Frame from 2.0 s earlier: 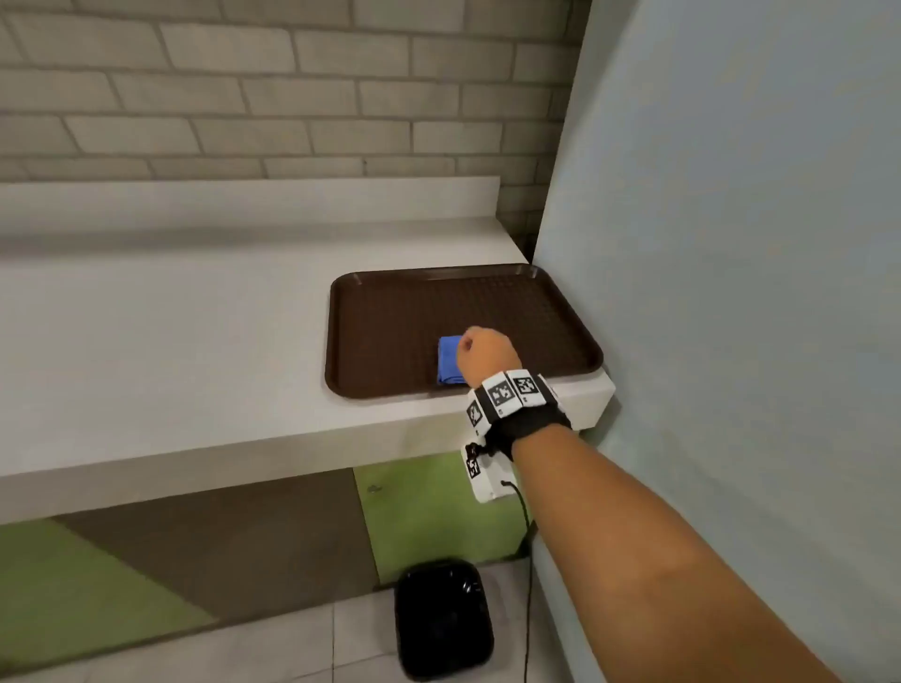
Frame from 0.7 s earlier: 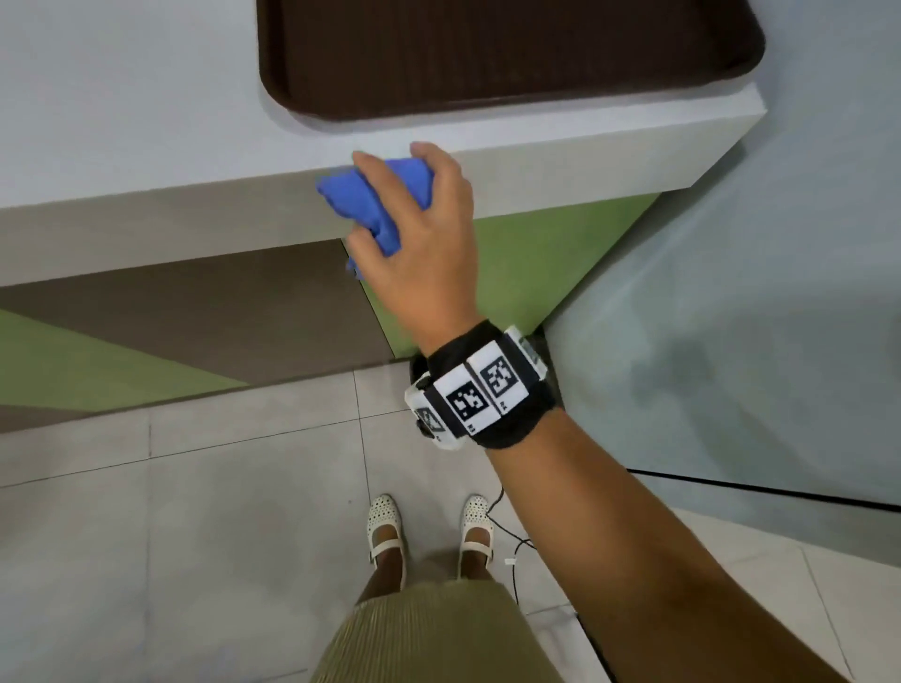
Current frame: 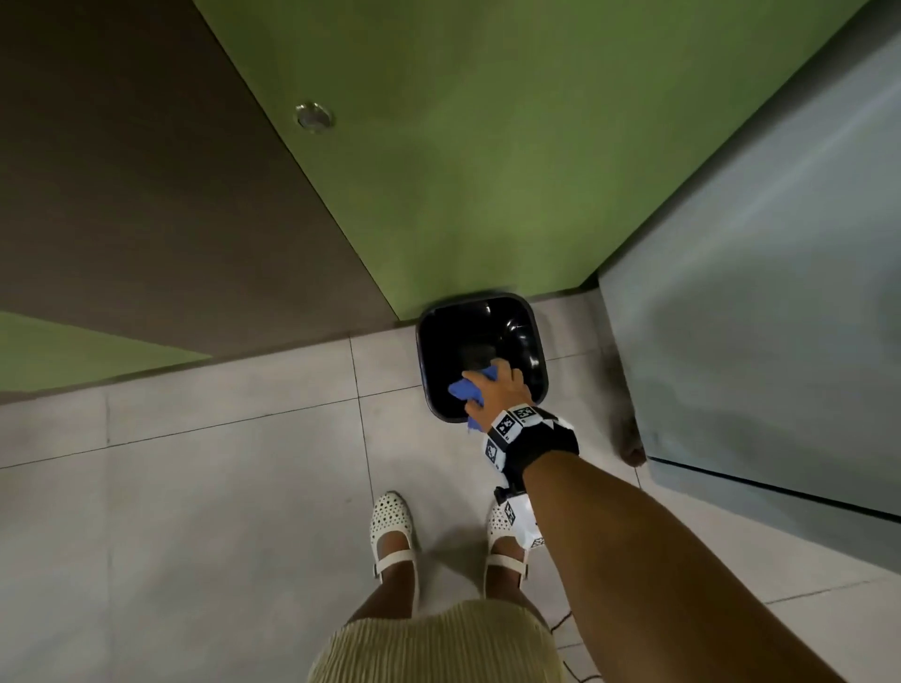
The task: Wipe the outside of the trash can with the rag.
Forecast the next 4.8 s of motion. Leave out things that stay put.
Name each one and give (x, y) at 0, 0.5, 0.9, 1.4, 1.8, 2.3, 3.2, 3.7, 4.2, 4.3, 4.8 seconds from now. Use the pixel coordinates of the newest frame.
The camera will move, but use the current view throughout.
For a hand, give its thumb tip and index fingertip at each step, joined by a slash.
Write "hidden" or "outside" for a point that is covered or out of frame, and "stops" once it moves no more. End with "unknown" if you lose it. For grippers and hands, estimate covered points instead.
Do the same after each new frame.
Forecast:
blue rag: hidden hidden (521, 400) (541, 394) (552, 390) (496, 385) (515, 351) (545, 355) (528, 367) (536, 373) (523, 366)
black plastic trash can: (480, 352) (480, 352) (499, 372) (512, 369) (552, 404) (505, 406) (486, 386) (486, 390) (485, 383) stops

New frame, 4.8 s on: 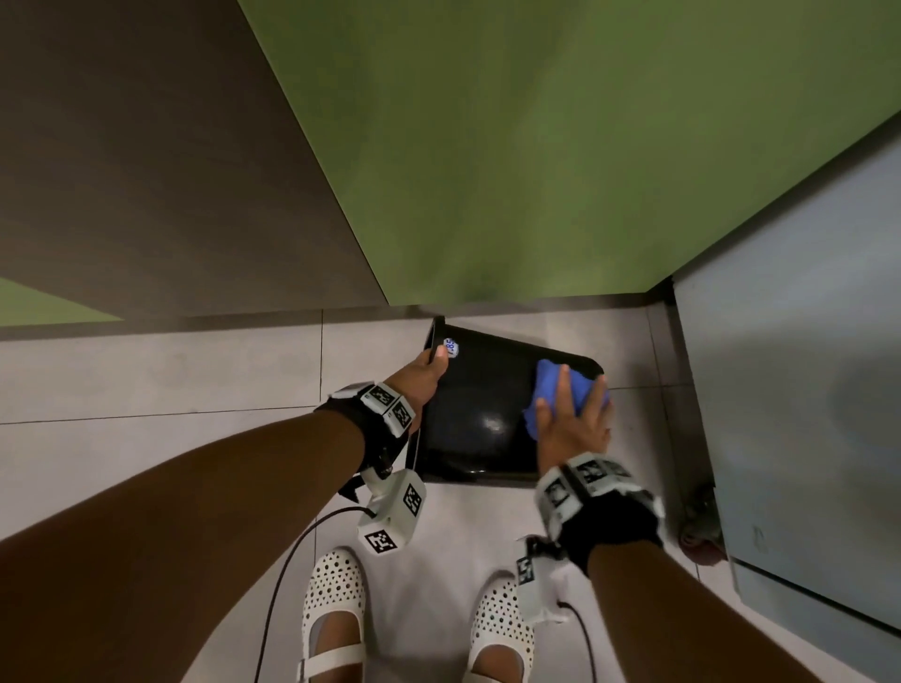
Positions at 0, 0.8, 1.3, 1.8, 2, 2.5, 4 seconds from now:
blue rag: (562, 391) (576, 407) (499, 399) (570, 381) (485, 381) (578, 398) (492, 385)
black plastic trash can: (507, 406) (518, 403) (523, 396) (513, 390) (518, 394) (504, 414) (516, 396)
left hand: (456, 337)/(447, 352) (473, 408)/(470, 413) (443, 355)/(441, 369) (447, 347)/(452, 372) (438, 355)/(460, 386) (451, 298)/(444, 339) (442, 342)/(453, 392)
right hand: (538, 398)/(563, 364) (550, 415)/(579, 380) (463, 411)/(489, 366) (530, 385)/(564, 349) (455, 396)/(468, 348) (544, 406)/(569, 379) (466, 389)/(481, 352)

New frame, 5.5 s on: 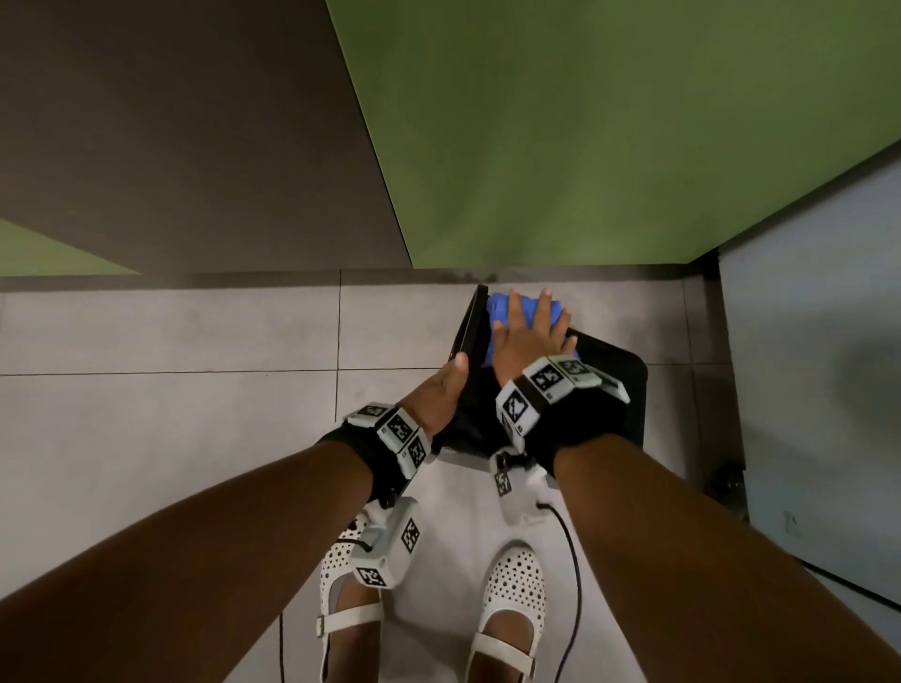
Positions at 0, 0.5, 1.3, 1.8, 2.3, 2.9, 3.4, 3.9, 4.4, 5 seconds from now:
blue rag: (525, 315) (511, 359) (518, 345) (639, 365) (558, 326) (511, 337) (541, 320) (528, 391) (597, 367) (541, 350)
black plastic trash can: (542, 383) (551, 388) (557, 393) (549, 393) (536, 399) (554, 398) (552, 384) (562, 397) (544, 399) (546, 405)
left hand: (472, 347)/(478, 357) (482, 335)/(481, 347) (470, 294)/(474, 333) (466, 299)/(473, 345) (461, 305)/(466, 342) (463, 299)/(476, 349) (490, 308)/(514, 341) (487, 296)/(488, 340) (474, 324)/(483, 363) (469, 342)/(475, 359)
right hand: (500, 320)/(514, 291) (472, 370)/(495, 332) (485, 356)/(505, 316) (621, 361)/(644, 351) (535, 333)/(552, 300) (479, 348)/(490, 309) (508, 320)/(524, 294) (483, 398)/(508, 363) (589, 368)/(601, 340) (517, 352)/(528, 325)

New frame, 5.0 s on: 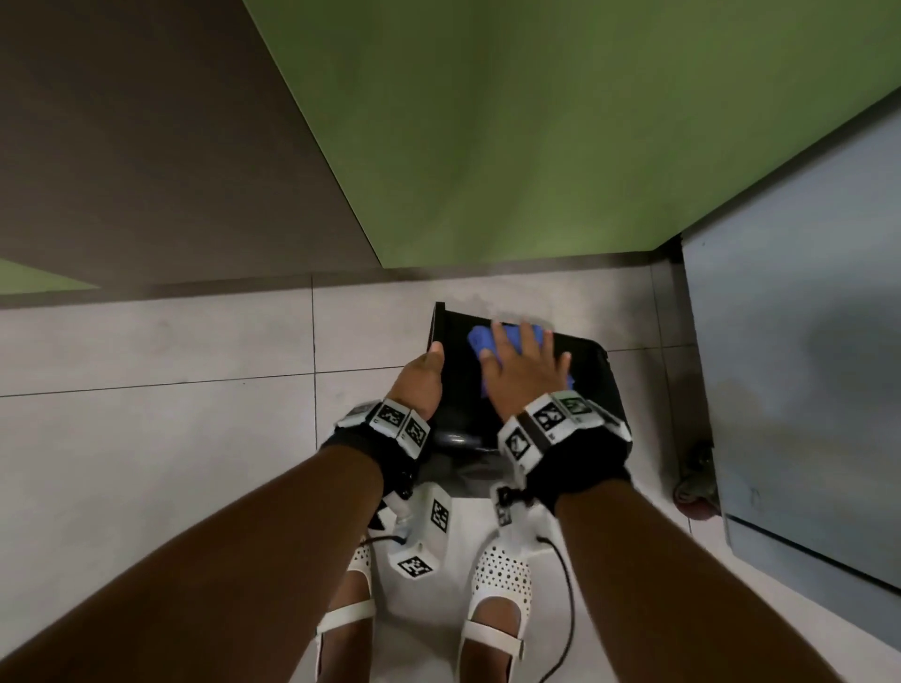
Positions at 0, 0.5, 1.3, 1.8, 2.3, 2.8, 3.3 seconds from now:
blue rag: (511, 345) (555, 393) (555, 390) (481, 336) (480, 409) (514, 321) (539, 395)
left hand: (439, 342)/(447, 357) (436, 342)/(462, 381) (432, 295)/(442, 330) (431, 298)/(441, 309) (433, 306)/(439, 309) (433, 311)/(449, 328) (429, 311)/(453, 334)
right hand: (487, 349)/(498, 320) (519, 393)/(543, 360) (524, 400)/(551, 362) (450, 353)/(460, 308) (445, 434)/(458, 397) (487, 328)/(504, 295) (493, 396)/(515, 369)

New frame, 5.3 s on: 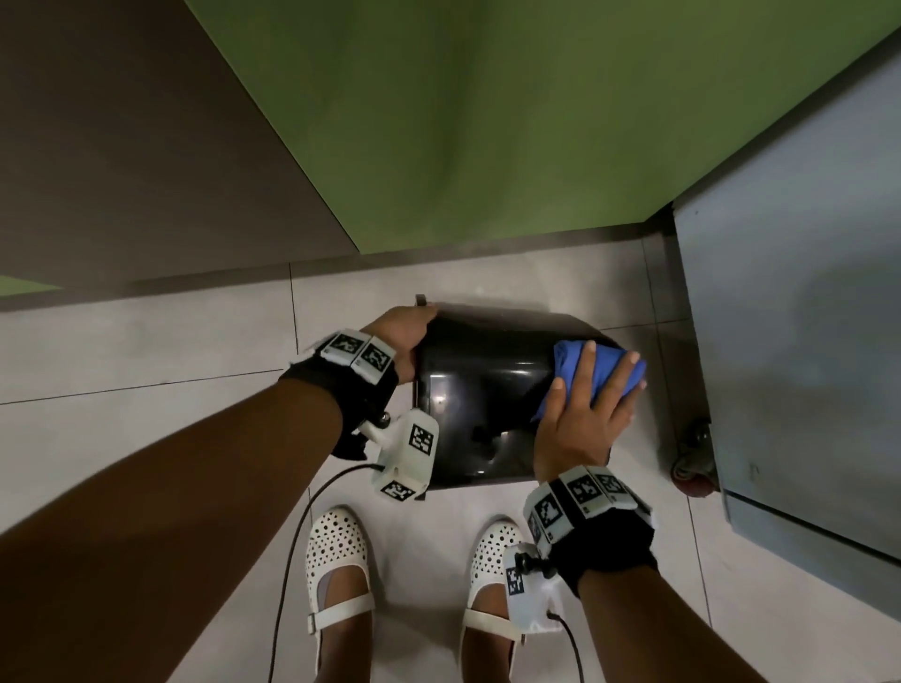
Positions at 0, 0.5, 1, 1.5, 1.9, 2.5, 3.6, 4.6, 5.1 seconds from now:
blue rag: (594, 370) (487, 364) (542, 357) (525, 328) (487, 385) (603, 343) (498, 333) (598, 394) (491, 332)
black plastic trash can: (510, 394) (523, 396) (524, 377) (521, 380) (517, 398) (511, 377) (522, 369) (510, 393) (520, 372)
left hand: (436, 306)/(452, 321) (433, 313)/(445, 349) (453, 323)/(461, 340) (447, 353)/(446, 352) (434, 315)/(446, 335) (425, 312)/(440, 324) (425, 312)/(441, 326) (434, 296)/(435, 317) (423, 323)/(451, 333)
right hand: (558, 380)/(583, 349) (448, 384)/(456, 354) (507, 358)/(528, 325) (493, 336)/(510, 302) (449, 402)/(463, 358) (574, 346)/(598, 317) (459, 349)/(472, 319) (557, 398)/(584, 378) (458, 344)/(466, 313)

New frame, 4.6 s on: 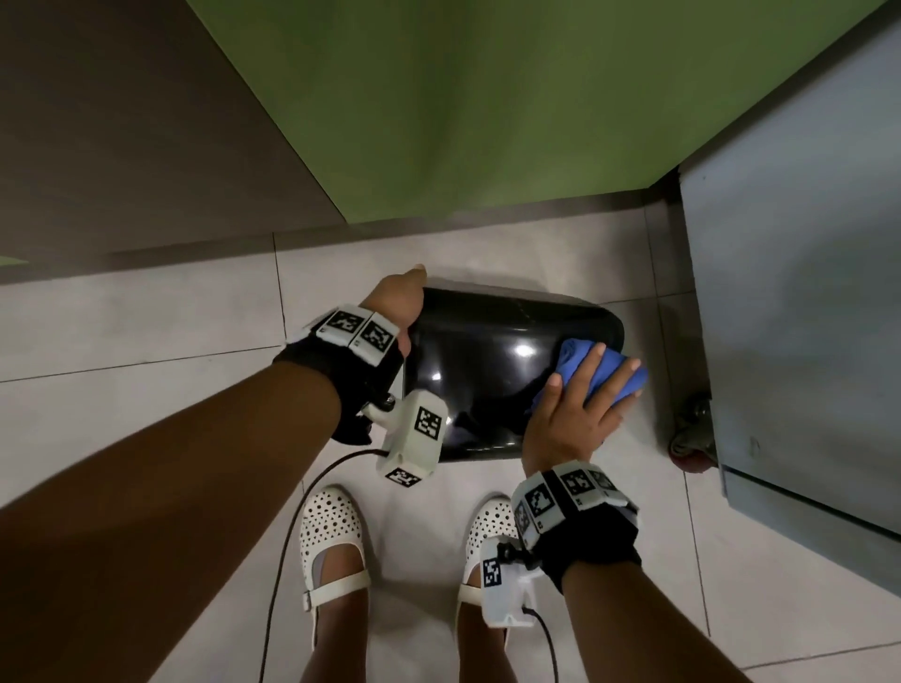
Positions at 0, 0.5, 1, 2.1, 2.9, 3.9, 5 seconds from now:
blue rag: (598, 369) (487, 304) (566, 323) (495, 348) (497, 373) (679, 291) (617, 339)
black plastic trash can: (507, 369) (517, 347) (510, 349) (513, 357) (511, 352) (491, 321) (512, 327)
left hand: (426, 267)/(428, 290) (415, 296)/(445, 306) (422, 298)/(438, 308) (416, 297)/(423, 312) (414, 293)/(417, 309) (362, 307)/(393, 347) (407, 280)/(453, 318)
right hand: (556, 374)/(584, 353) (452, 318)/(460, 284) (520, 323)/(535, 305) (459, 364)/(469, 324) (450, 404)/(463, 363) (691, 291)/(673, 291) (618, 314)/(582, 324)

